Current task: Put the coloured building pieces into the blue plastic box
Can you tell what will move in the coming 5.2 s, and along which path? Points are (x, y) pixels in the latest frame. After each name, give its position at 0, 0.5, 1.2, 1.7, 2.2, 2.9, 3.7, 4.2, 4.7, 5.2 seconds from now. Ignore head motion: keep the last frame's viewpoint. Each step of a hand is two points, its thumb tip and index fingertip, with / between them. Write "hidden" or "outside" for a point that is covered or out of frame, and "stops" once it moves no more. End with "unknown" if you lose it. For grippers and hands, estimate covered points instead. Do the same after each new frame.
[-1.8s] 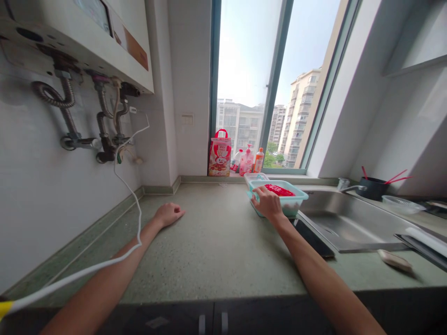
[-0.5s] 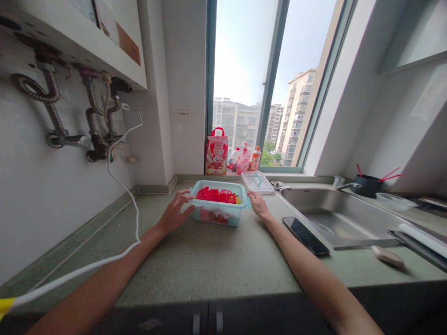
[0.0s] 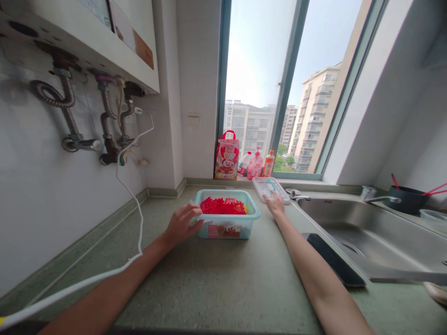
light blue plastic box: (226, 216) (226, 216) (226, 216) (226, 216) (226, 216) (220, 223) (220, 220) (249, 208) (278, 205) (282, 206)
translucent white lid with blue handle: (270, 190) (267, 186) (221, 197) (215, 202) (222, 204) (220, 203) (222, 200) (251, 192) (279, 191) (282, 191)
left hand: (201, 218)/(201, 216) (198, 217)/(200, 215) (192, 215)/(191, 193) (195, 213)/(198, 202) (196, 213)/(190, 194) (195, 212)/(192, 193) (197, 210)/(191, 195) (196, 210)/(190, 198) (199, 215)/(193, 204) (204, 227)/(200, 212)
right hand: (263, 194)/(270, 191) (260, 194)/(270, 189) (241, 214)/(236, 197) (238, 218)/(233, 212) (248, 203)/(251, 195) (239, 213)/(247, 190) (241, 220)/(242, 206) (250, 209)/(258, 205) (276, 202)/(278, 195) (236, 229)/(234, 217)

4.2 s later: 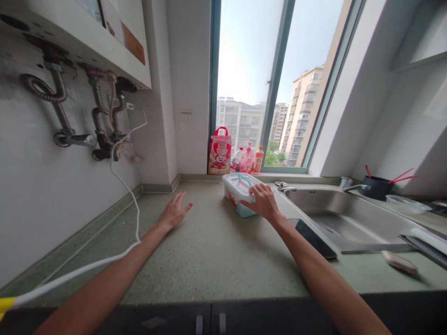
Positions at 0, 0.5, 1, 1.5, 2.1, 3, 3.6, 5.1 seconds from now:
light blue plastic box: (241, 198) (267, 195) (270, 196) (270, 196) (270, 196) (223, 211) (211, 224) (212, 219)
translucent white lid with blue handle: (242, 183) (268, 182) (271, 182) (271, 182) (271, 182) (225, 192) (211, 203) (255, 171)
left hand: (192, 203)/(186, 192) (194, 208)/(188, 198) (199, 218)/(195, 206) (199, 218)/(195, 206) (199, 218)/(195, 206) (182, 193)/(188, 192) (186, 197)/(190, 189) (181, 197)/(191, 199)
right hand: (242, 199)/(249, 196) (266, 193)/(267, 186) (230, 219)/(228, 209) (230, 217)/(228, 209) (279, 184)/(283, 176) (250, 196)/(241, 193) (239, 203)/(232, 193) (267, 177)/(263, 181)

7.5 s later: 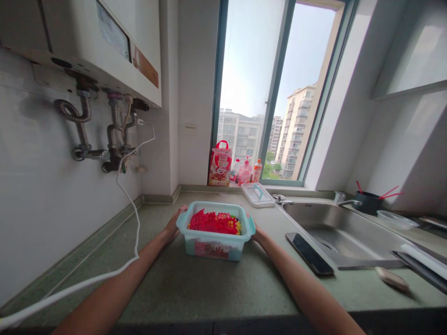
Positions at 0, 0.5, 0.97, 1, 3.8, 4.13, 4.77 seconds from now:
light blue plastic box: (215, 234) (215, 238) (212, 238) (212, 238) (182, 208) (185, 208) (192, 210)
bunch of coloured building pieces: (214, 222) (215, 226) (212, 227) (212, 228) (159, 224) (159, 229) (152, 218)
left hand: (188, 206)/(190, 211) (190, 211)/(194, 212) (188, 208)/(191, 209) (185, 206)/(190, 208) (162, 199)/(168, 194) (164, 201)/(166, 197) (184, 219)/(190, 209)
right hand: (238, 207)/(230, 214) (241, 208)/(234, 211) (237, 214)/(232, 218) (237, 215)/(232, 218) (193, 190)/(194, 189) (197, 191)/(198, 190) (203, 191)/(202, 191)

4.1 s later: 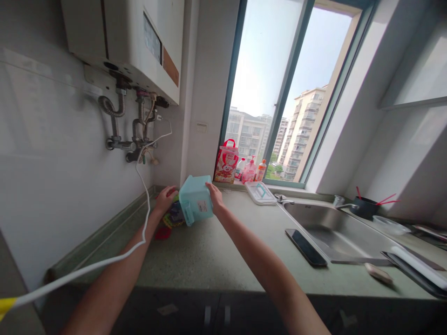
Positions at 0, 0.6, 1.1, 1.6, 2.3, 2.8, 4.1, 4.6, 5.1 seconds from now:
light blue plastic box: (196, 199) (203, 200) (221, 203) (261, 208) (260, 206) (263, 208) (271, 207) (271, 207) (276, 208)
bunch of coloured building pieces: (172, 216) (168, 205) (174, 211) (183, 210) stops
small blue building piece: hidden hidden hidden hidden hidden (256, 201) hidden (238, 211) hidden
left hand: (176, 192)/(177, 188) (194, 208)/(200, 200) (202, 224)/(206, 215) (201, 222)/(205, 212) (200, 222)/(204, 212) (201, 221)/(204, 211) (219, 238)/(221, 228) (213, 228)/(215, 222) (213, 227)/(216, 220)
right hand: (207, 184)/(207, 183) (213, 184)/(211, 185) (231, 187)/(226, 191) (279, 208)/(269, 203) (275, 214)/(275, 210) (279, 211)/(283, 206) unknown

